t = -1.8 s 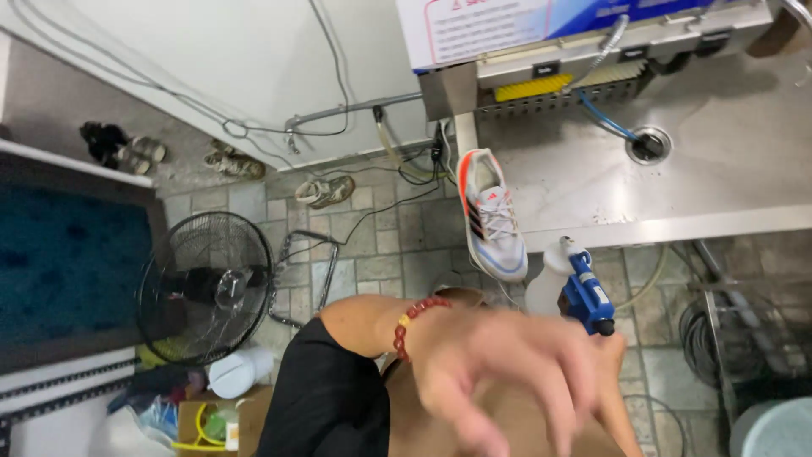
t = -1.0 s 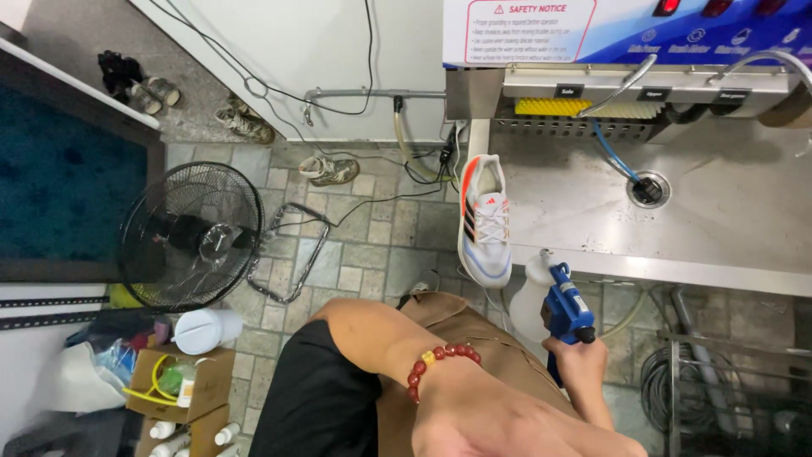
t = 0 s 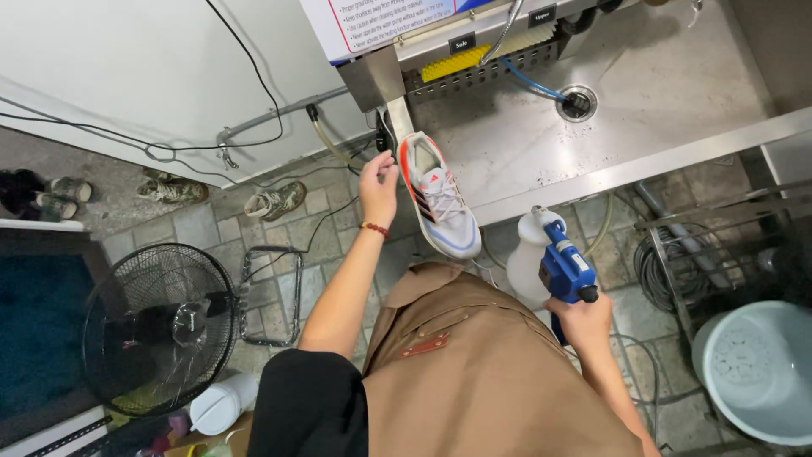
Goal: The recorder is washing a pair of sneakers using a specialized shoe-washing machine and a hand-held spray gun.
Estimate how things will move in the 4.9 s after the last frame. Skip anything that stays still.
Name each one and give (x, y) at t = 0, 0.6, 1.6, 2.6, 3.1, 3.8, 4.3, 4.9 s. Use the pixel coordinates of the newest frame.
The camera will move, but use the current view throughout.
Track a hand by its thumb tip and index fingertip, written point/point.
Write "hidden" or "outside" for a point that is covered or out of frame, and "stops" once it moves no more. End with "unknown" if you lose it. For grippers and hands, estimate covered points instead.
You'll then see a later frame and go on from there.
blue spray gun with white bottle: (558, 264) (524, 265) (518, 268) (515, 274) (518, 275) (517, 275) (519, 274) (521, 270)
left hand: (397, 166)/(394, 158) (434, 186)/(433, 171) (423, 180)/(419, 175) (440, 130)/(445, 169) (445, 134)/(448, 166) (444, 134)/(446, 169) (444, 133)/(446, 168) (432, 186)/(423, 178)
right hand: (548, 301)/(560, 293) (528, 303)/(537, 290) (526, 307)/(534, 293) (526, 312)/(531, 289) stops

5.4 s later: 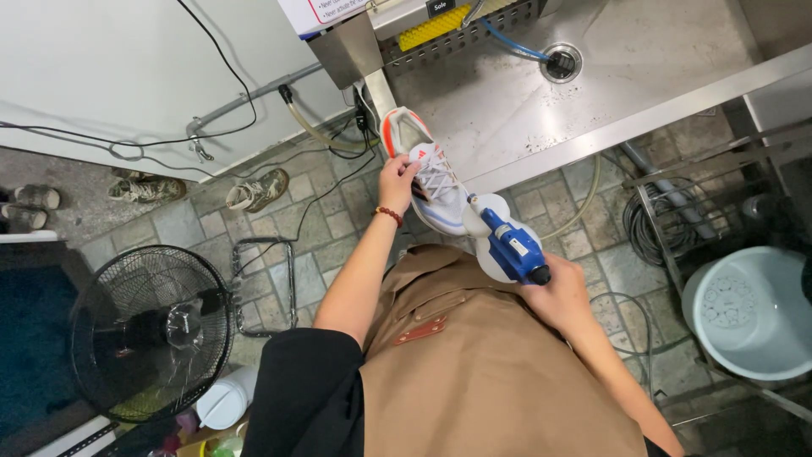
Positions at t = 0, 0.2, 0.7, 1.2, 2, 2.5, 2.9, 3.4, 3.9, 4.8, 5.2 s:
blue spray gun with white bottle: (510, 245) (509, 247) (511, 245) (510, 241) (514, 240) (513, 232) (514, 227) (518, 229) (511, 240) (526, 233) (532, 245)
left hand: (418, 166)/(414, 163) (418, 165)/(414, 161) (423, 166)/(416, 162) (418, 152)/(422, 156) (416, 154)/(418, 159) (416, 154)/(417, 158) (428, 156)/(420, 151) (409, 146)/(407, 145) (399, 148)/(395, 147) (417, 152)/(409, 151) (469, 165)/(457, 139)
right hand: (520, 282)/(523, 257) (521, 284)/(523, 258) (519, 283)/(525, 257) (521, 277)/(527, 257) (528, 276)/(532, 255) (530, 270)/(534, 253) (529, 262)/(531, 243) (523, 267)/(532, 243) (524, 277)/(529, 250) (523, 272)/(535, 249) (532, 282)/(543, 265)

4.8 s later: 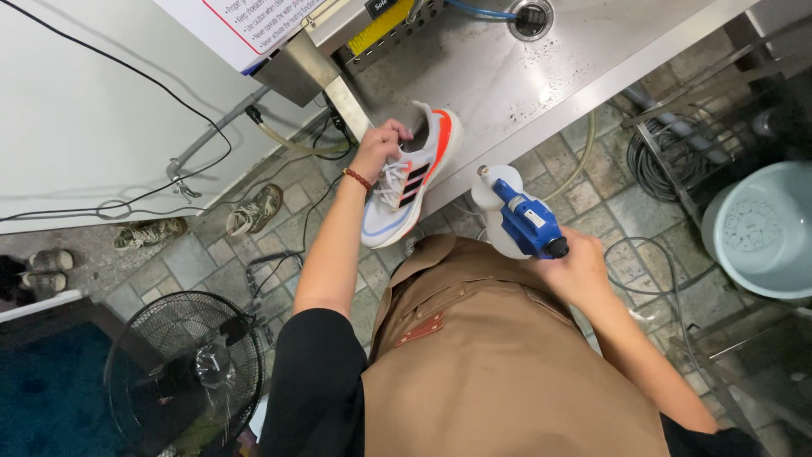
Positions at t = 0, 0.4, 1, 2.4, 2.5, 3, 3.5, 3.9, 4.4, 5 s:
white sneaker with orange heel and black stripes: (410, 176) (405, 168) (402, 173) (420, 161) stops
blue spray gun with white bottle: (524, 220) (534, 227) (532, 218) (518, 223) (517, 224) (519, 216) (522, 201) (524, 190) (520, 194) (507, 209)
left hand: (398, 155)/(390, 155) (454, 154)/(436, 129) (447, 163)/(432, 151) (412, 173)/(412, 150) stops
right hand: (529, 260)/(537, 234) (541, 265)/(549, 245) (538, 254)/(545, 235) (529, 261)/(533, 237) (529, 262)/(532, 237) (534, 254)/(538, 229) (534, 241)/(541, 219) (535, 231)/(542, 210) (531, 236)/(538, 213) (524, 247)/(528, 226)

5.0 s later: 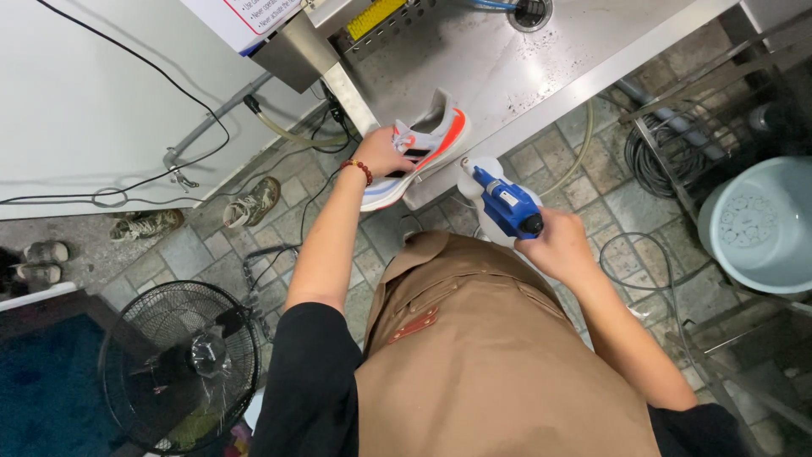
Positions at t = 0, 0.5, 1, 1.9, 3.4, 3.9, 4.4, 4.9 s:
white sneaker with orange heel and black stripes: (414, 152) (422, 169) (433, 166) (416, 109) (414, 105) stops
blue spray gun with white bottle: (505, 203) (526, 207) (521, 215) (523, 204) (543, 176) (550, 174) (540, 200) (536, 204)
left hand: (412, 169)/(407, 142) (415, 161)/(404, 148) (429, 177)/(413, 155) (396, 128)/(392, 93) stops
right hand: (521, 241)/(525, 220) (536, 247)/(546, 233) (530, 253)/(538, 238) (534, 242)/(539, 216) (546, 219)/(554, 200) (552, 218)/(563, 204) (546, 243)/(552, 219) (543, 247)/(550, 222)

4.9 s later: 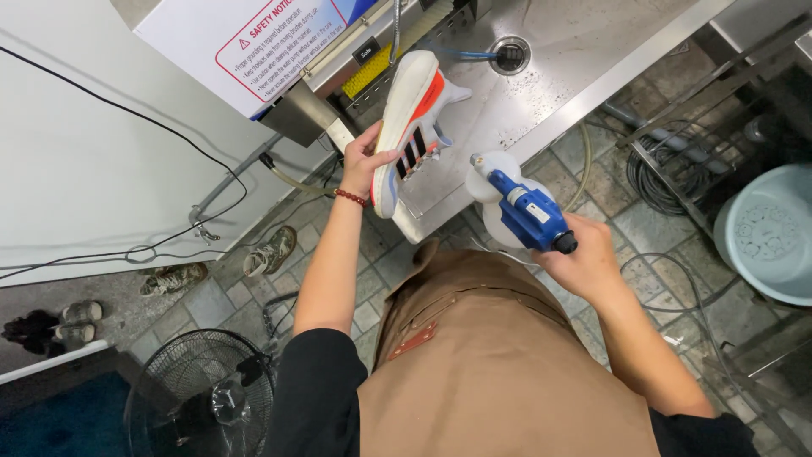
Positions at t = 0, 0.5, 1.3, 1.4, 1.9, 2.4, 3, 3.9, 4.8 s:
white sneaker with orange heel and black stripes: (409, 131) (412, 128) (411, 121) (410, 121) (411, 119) (413, 118) (395, 97) (422, 138) (426, 143)
blue spray gun with white bottle: (525, 211) (517, 211) (518, 203) (519, 207) (531, 198) (535, 197) (549, 204) (552, 239) (569, 232)
left hand: (394, 154)/(389, 119) (397, 151)/(391, 117) (395, 145)/(387, 116) (394, 144)/(386, 113) (390, 145)/(386, 113) (390, 150)/(386, 115) (400, 157)/(350, 114) (443, 174)/(388, 123) (444, 176)/(382, 134)
right hand: (537, 251)/(541, 227) (531, 251)/(532, 223) (529, 243)/(532, 215) (530, 245)/(534, 217) (537, 240)/(546, 220) (545, 236)/(552, 218) (554, 243)/(567, 222) (565, 276)/(569, 243) (570, 273)/(582, 257)

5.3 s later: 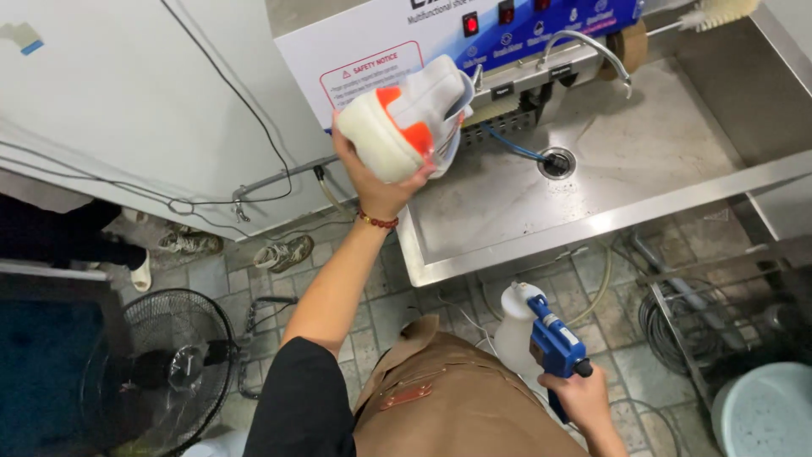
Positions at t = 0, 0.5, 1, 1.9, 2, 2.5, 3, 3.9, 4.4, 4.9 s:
white sneaker with orange heel and black stripes: (406, 124) (347, 145) (202, 184) (177, 183) (179, 181) (193, 149) (289, 100) (407, 101) (367, 117) (419, 129)
blue spray gun with white bottle: (547, 340) (508, 320) (397, 178) outside outside outside stops
left hand: (437, 165)/(345, 118) (284, 159)/(309, 146) (123, 226)/(153, 188) (113, 213)/(153, 189) (115, 209)/(157, 187) (119, 174)/(171, 140) (199, 126)/(237, 67) (298, 65)/(353, 45) (273, 55)/(356, 5) (335, 88)/(377, 57)
right hand: (543, 379)/(549, 371) (510, 356)/(509, 344) (392, 220)/(389, 186) outside outside outside (449, 332)/(423, 267) outside (507, 353)/(508, 354) (478, 276)/(496, 244)

